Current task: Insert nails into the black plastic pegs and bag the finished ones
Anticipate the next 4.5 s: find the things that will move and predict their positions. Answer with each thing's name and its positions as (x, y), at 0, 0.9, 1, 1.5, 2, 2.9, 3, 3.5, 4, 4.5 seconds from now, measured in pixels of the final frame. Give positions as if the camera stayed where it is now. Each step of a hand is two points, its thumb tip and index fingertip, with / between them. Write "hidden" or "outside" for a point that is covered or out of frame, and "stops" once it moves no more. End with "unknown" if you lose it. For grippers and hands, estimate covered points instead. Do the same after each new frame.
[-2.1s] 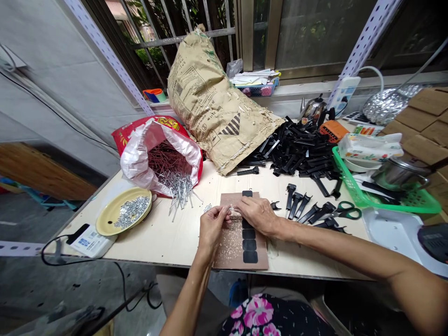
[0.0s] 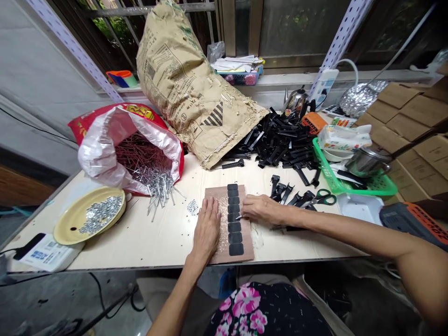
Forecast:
black plastic peg with nail: (262, 214) (301, 227) stops
black plastic peg with nail: (233, 164) (232, 165) (233, 165) (215, 200) (233, 211) (254, 211) (254, 212) (250, 216) (248, 212) (246, 213)
right hand: (246, 214)/(248, 218) (220, 170)/(220, 172) (221, 169)/(221, 171) (209, 199)/(200, 197) (208, 214)/(205, 213) (227, 210)/(228, 208) (226, 212)/(227, 210) (224, 213)/(225, 215) (222, 212)/(221, 210) (223, 213)/(221, 213)

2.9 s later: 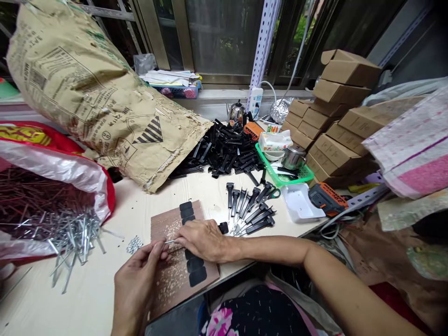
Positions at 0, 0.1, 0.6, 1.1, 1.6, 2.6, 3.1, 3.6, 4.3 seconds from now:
black plastic peg with nail: (206, 232) (206, 234) (200, 242) (197, 238) (195, 240) (197, 226) (209, 240) (202, 240) (222, 199)
right hand: (176, 242)/(178, 239) (175, 245)/(177, 241) (173, 247)/(175, 248) (169, 247)/(170, 244) (171, 247)/(170, 247) (181, 227)/(184, 227) (196, 239)/(199, 244) (194, 245)/(200, 247) (224, 203)/(224, 202)

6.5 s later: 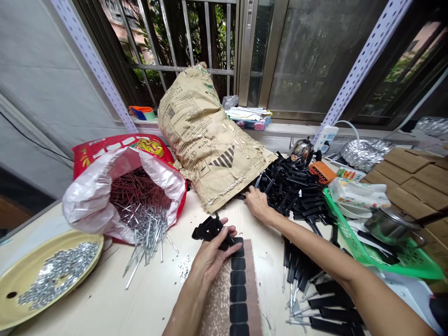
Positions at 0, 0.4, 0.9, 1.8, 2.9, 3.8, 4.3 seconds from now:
bunch of black plastic pegs: (214, 233) (224, 231) (215, 236) (98, 320) (107, 326) (86, 327) (133, 300)
left hand: (228, 228)/(225, 221) (236, 225)/(236, 223) (235, 234)/(229, 226) (135, 302)/(133, 285) (136, 323)/(140, 297) (122, 313)/(125, 295) (139, 311)/(139, 295)

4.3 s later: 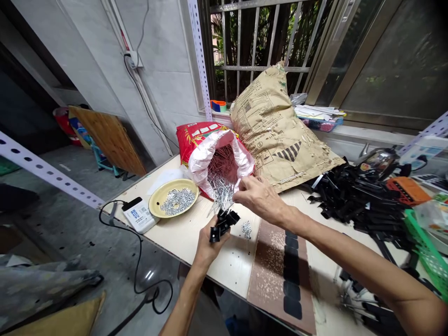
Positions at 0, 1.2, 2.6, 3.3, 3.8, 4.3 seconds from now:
bunch of black plastic pegs: (224, 224) (206, 215) (208, 216) (206, 210) (221, 214) (225, 213)
silver nail: hidden hidden (236, 192) (236, 207) (236, 195) hidden
left hand: (228, 231)/(226, 223) (224, 219)/(220, 212) (224, 216)/(221, 207) (224, 216)/(221, 208) (237, 220)/(234, 212) (243, 223)/(239, 217)
right hand: (237, 199)/(238, 201) (244, 207)/(242, 205) (235, 188)/(236, 193) (244, 211)/(243, 207) (232, 204)/(232, 203) (223, 196)/(212, 201)

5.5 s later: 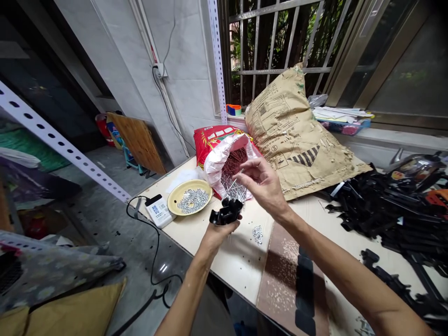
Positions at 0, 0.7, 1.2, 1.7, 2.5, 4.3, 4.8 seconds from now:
bunch of black plastic pegs: (226, 213) (233, 204) (240, 192) (247, 187) (261, 182) (315, 206) (315, 206)
black plastic peg with nail: hidden hidden hidden hidden hidden (327, 266) (332, 241)
left hand: (241, 222)/(239, 214) (249, 215)/(245, 206) (248, 192)/(242, 186) (253, 185)/(245, 181) unknown
right hand: (240, 177)/(241, 168) (250, 184)/(247, 179) (249, 186)/(236, 186) (247, 196)/(245, 183) (261, 192)/(266, 174) (342, 234)/(332, 228) (323, 231)/(316, 223)

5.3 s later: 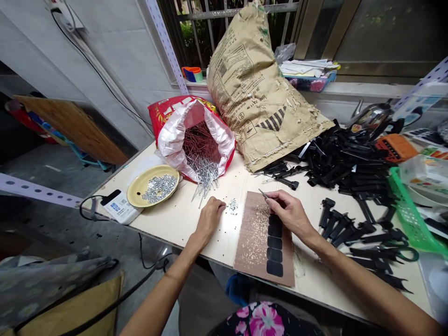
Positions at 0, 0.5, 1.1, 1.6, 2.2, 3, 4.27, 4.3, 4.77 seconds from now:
black plastic peg with nail: (279, 205) (276, 210) (281, 209) (304, 213) (301, 236) (276, 222) (292, 222) stops
left hand: (224, 206)/(227, 207) (224, 205)/(227, 202) (232, 215)/(236, 205) (246, 249)/(241, 223) (229, 230)/(230, 216) (235, 201)/(236, 202) (250, 206)/(250, 205) (250, 207)/(250, 205) (253, 209)/(253, 209)
right hand: (269, 201)/(263, 196) (262, 205)/(256, 202) (268, 204)/(262, 201) (294, 206)/(290, 203) (292, 223)/(287, 223) (265, 215)/(254, 207) (264, 211)/(263, 213) stops

